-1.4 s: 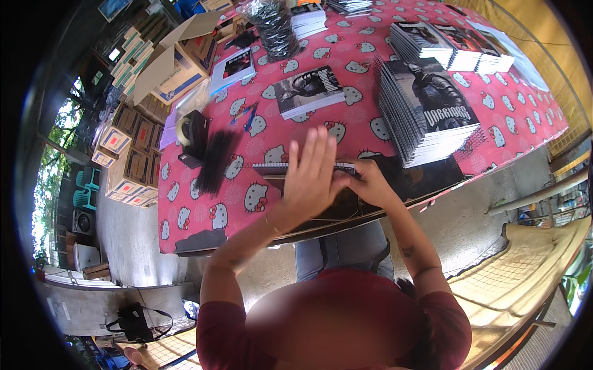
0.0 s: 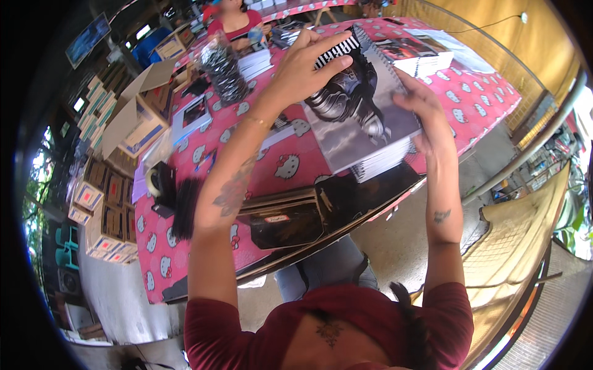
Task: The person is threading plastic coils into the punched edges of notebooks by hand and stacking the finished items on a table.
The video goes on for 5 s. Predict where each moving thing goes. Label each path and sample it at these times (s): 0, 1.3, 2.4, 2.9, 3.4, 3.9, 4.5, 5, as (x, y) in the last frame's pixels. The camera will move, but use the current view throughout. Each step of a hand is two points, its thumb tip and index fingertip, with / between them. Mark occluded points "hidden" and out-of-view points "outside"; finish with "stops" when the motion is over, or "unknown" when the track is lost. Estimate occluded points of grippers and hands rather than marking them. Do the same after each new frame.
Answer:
Warriors notebook: (278, 125) (258, 129) (285, 198) (269, 201) (276, 198) (276, 198) (279, 197) (282, 197)
black plastic coil: (383, 63) (391, 98) hidden hidden hidden hidden hidden hidden
black plastic coil: hidden hidden hidden (204, 204) (221, 232) (221, 228) (219, 220) (233, 213)
left hand: (351, 65)/(348, 37) (236, 132)/(238, 127) (238, 210)/(236, 201) (209, 191)/(205, 186) (240, 215)/(236, 209) (240, 211)/(235, 209) (250, 208)/(246, 196) (282, 217)/(253, 190)
right hand: (397, 95)/(381, 70) (310, 167)/(321, 136) (313, 199)/(316, 186) (285, 203)/(286, 179) (254, 203)/(254, 199) (254, 204)/(256, 201) (262, 206)/(259, 198) (275, 197)/(269, 193)

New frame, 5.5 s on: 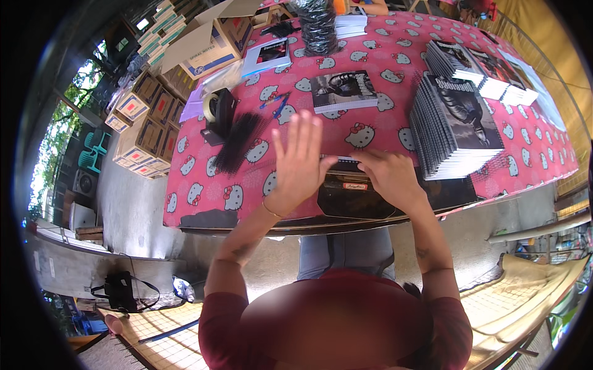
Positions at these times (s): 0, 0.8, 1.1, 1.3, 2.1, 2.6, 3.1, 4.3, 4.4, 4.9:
Warriors notebook: (359, 164) (362, 165) (352, 164) (345, 164) (334, 164) (336, 164) (339, 165) (465, 110) stops
Warriors notebook: (343, 89) (343, 89) (343, 89) (343, 89) (343, 89) (343, 89) (343, 89) (346, 87) (341, 86) (361, 133)
black plastic coil: (301, 160) (319, 157) (318, 155) (319, 158) (329, 159) (331, 161) (335, 162) (440, 109) stops
left hand: (335, 158)/(313, 123) (357, 159)/(342, 119) (357, 166)/(346, 126) (361, 165)/(345, 126) (373, 184)/(362, 140) (370, 170)/(367, 163) (368, 176)/(368, 167) (355, 97)/(359, 87) (339, 105)/(344, 96) (342, 97)/(353, 89)
right hand: (363, 169)/(357, 158) (378, 173)/(378, 160) (368, 168)/(369, 157) (365, 169)/(367, 152) (363, 177)/(359, 166) (382, 171)/(376, 165) (375, 169)/(385, 166) (526, 178)/(531, 169) (528, 182)/(532, 174) (391, 164)/(404, 142)

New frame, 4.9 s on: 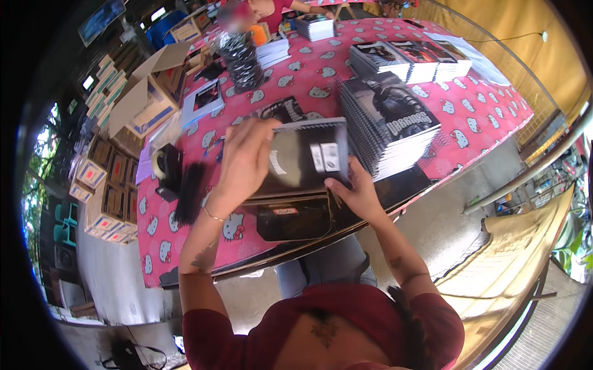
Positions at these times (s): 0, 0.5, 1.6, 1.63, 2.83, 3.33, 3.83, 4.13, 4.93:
Warriors notebook: (292, 159) (301, 174) (306, 187) stops
black plastic coil: hidden hidden (192, 190) (191, 189) (229, 216) (225, 210) (233, 207) (235, 198) (254, 193)
left hand: (262, 133)/(270, 122) (263, 173)/(275, 159) (203, 185)/(197, 181) (202, 184)/(196, 179) (250, 200)/(245, 197) (255, 200)/(252, 188) (264, 198)/(257, 190) (276, 194)/(251, 169) (284, 191)/(251, 164)
right hand: (328, 179)/(335, 156) (320, 196)/(322, 183) (326, 187)/(331, 164) (326, 185)/(334, 160) (262, 197)/(263, 193) (267, 199)/(266, 192) (282, 192)/(279, 187) (282, 189)/(281, 188) (301, 189)/(295, 181)

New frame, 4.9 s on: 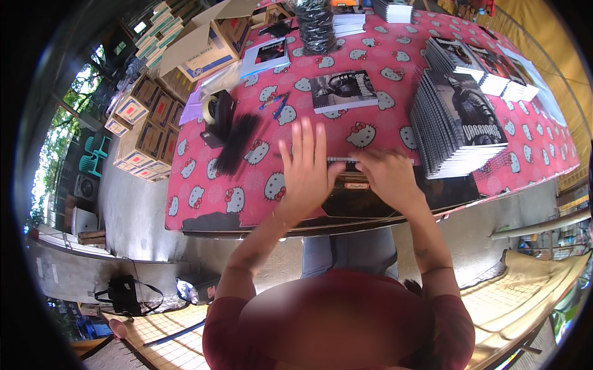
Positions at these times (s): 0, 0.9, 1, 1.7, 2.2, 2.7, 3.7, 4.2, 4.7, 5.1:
Warriors notebook: (361, 164) (361, 169) (358, 169) (343, 169) (337, 168) (336, 168) (347, 166) (485, 85) (470, 111) (467, 106)
black plastic coil: (310, 158) (327, 162) (325, 162) (323, 160) (326, 159) (340, 163) (351, 162) (512, 57) (494, 111) (494, 109)
left hand: (342, 164)/(315, 128) (351, 180)/(349, 139) (351, 178)/(347, 136) (371, 205)/(356, 163) (378, 194)/(360, 150) (380, 202)/(369, 160) (348, 169)/(352, 159) (483, 43)/(482, 16) (466, 92)/(459, 74) (353, 95)/(353, 86)
right hand: (362, 167)/(358, 157) (378, 176)/(379, 163) (374, 172)/(374, 164) (369, 176)/(367, 166) (364, 181)/(360, 166) (363, 182)/(361, 168) (386, 179)/(394, 165) (517, 101)/(509, 73) (452, 128)/(462, 110) (458, 129)/(462, 118)

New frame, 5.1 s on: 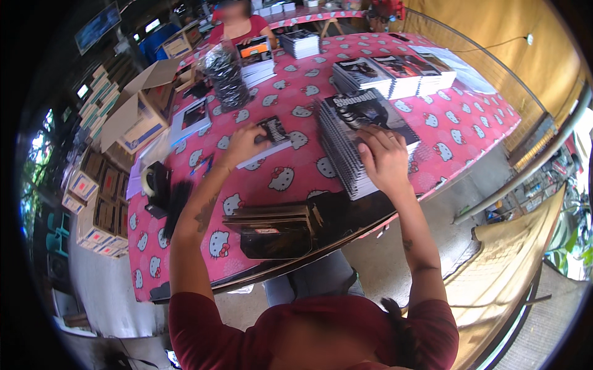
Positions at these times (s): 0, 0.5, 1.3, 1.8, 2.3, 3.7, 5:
Warriors notebook: (261, 142) (241, 152) (263, 220) (271, 212) (270, 211) (270, 214) (272, 207)
black plastic coil: hidden hidden hidden (184, 202) (217, 238) (223, 218) (248, 209)
left hand: (265, 142)/(264, 134) (224, 142)/(230, 133) (231, 220)/(228, 206) (198, 194)/(194, 191) (233, 226)/(229, 218) (246, 216)/(239, 204) (289, 232)/(268, 199)
right hand: (360, 146)/(362, 134) (298, 188)/(314, 152) (289, 224)/(293, 197) (306, 209)/(310, 185) (244, 216)/(241, 211) (263, 214)/(260, 208) (283, 210)/(273, 192)

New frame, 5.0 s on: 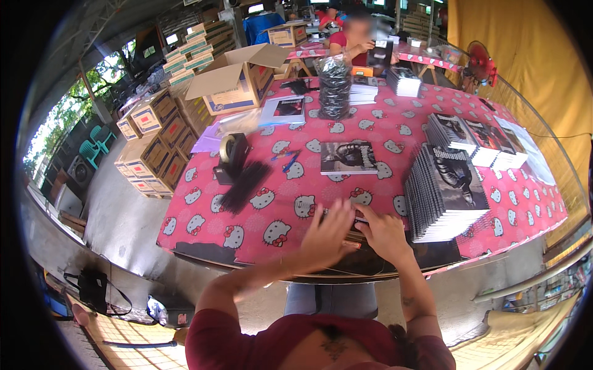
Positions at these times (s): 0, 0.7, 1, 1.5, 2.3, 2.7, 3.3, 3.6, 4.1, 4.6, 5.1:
Warriors notebook: (357, 220) (352, 225) (342, 224) (337, 223) (340, 224) (343, 223) (458, 179) stops
Warriors notebook: (347, 156) (347, 156) (347, 156) (347, 156) (347, 156) (347, 156) (347, 156) (347, 156) (351, 159) (367, 217) (353, 226)
black plastic coil: (326, 213) (338, 217) (335, 217) (335, 217) (339, 221) (342, 220) (436, 177) stops
left hand: (353, 248)/(351, 212) (363, 247)/(360, 212) (358, 249)/(355, 210) (367, 232)/(360, 194) (369, 232)/(367, 226) (351, 229)/(359, 220) (429, 187)/(446, 188) (419, 171)/(429, 162) (342, 152)/(348, 146) (353, 206)/(363, 199) (293, 198)/(293, 193)
right hand: (360, 227)/(359, 208) (369, 233)/(373, 222) (363, 234)/(366, 218) (360, 237)/(359, 225) (380, 231)/(377, 227) (376, 229)/(382, 225) (483, 215)/(487, 204) (495, 220)/(501, 211) (397, 229)/(418, 202) (373, 240)/(382, 224) (372, 237)/(381, 221)

